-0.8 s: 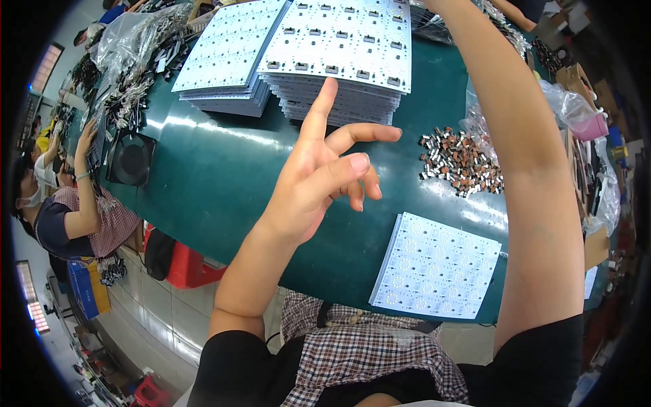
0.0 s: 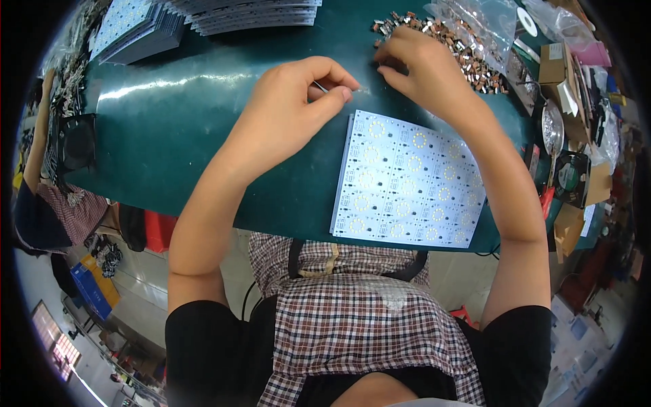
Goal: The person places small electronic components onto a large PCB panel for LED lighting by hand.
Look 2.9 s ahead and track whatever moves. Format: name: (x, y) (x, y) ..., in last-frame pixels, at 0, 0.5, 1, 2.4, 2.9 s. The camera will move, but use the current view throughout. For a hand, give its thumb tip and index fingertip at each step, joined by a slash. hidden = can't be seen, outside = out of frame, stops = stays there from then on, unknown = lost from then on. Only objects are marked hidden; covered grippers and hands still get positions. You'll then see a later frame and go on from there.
small orange and silver connector: hidden (468, 129) (450, 146) (444, 144) (441, 144)
small orange and silver connector: hidden hidden (381, 66) (390, 164) (387, 158)
left hand: (343, 91)/(348, 87) (389, 65)/(393, 57) (373, 63)/(375, 58) (382, 168)/(387, 158) (379, 164)/(384, 148)
right hand: (385, 66)/(376, 55) (471, 129)/(463, 117) (452, 153)/(451, 139) (446, 153)/(449, 148) (446, 148)/(450, 142)

